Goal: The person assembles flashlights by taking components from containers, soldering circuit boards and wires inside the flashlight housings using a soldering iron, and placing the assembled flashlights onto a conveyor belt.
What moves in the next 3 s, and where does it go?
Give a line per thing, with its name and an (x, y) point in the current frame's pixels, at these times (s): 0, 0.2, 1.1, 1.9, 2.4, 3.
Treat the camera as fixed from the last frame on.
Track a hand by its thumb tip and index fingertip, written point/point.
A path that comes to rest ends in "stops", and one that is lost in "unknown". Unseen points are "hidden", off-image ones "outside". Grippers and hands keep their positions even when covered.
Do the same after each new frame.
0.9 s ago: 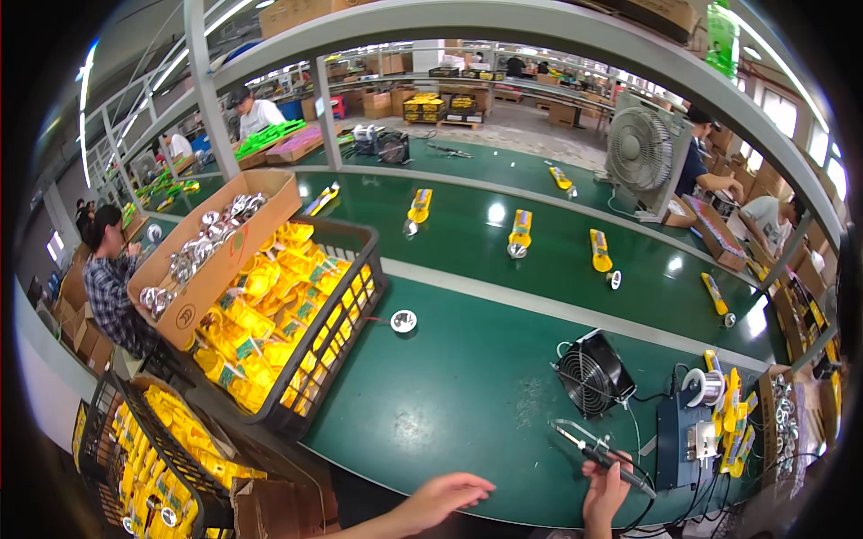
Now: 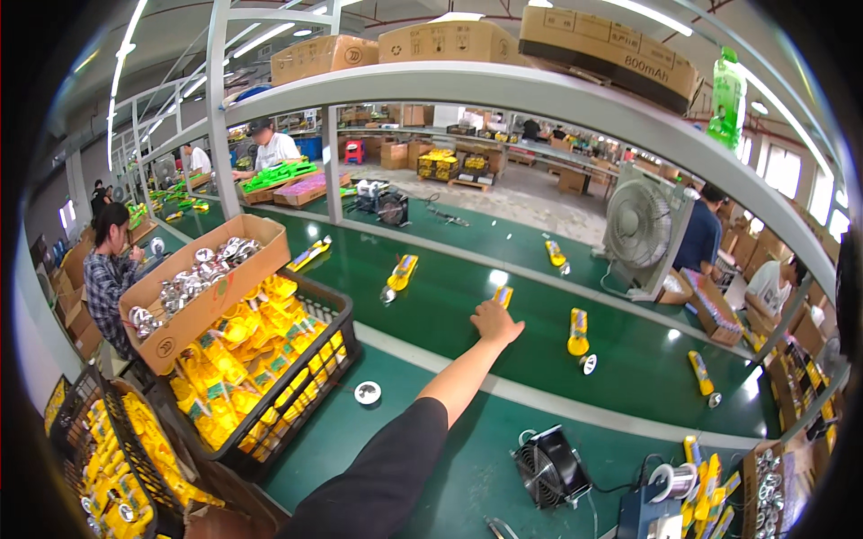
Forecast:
yellow flashlight housing with circuit board and wired reflector: (500, 302) (498, 300) (425, 467) (395, 509) (390, 500) (399, 498)
black soldering iron: (503, 531) outside outside (542, 514) (510, 501) (492, 521)
left hand: (520, 324)/(494, 306) (506, 316)/(492, 305) (437, 436)/(450, 442) (405, 530)/(409, 524) (403, 532)/(398, 524) (404, 522)/(398, 517)
right hand: outside outside outside (533, 509)/(545, 500) (509, 497)/(515, 493) (487, 517)/(505, 514)

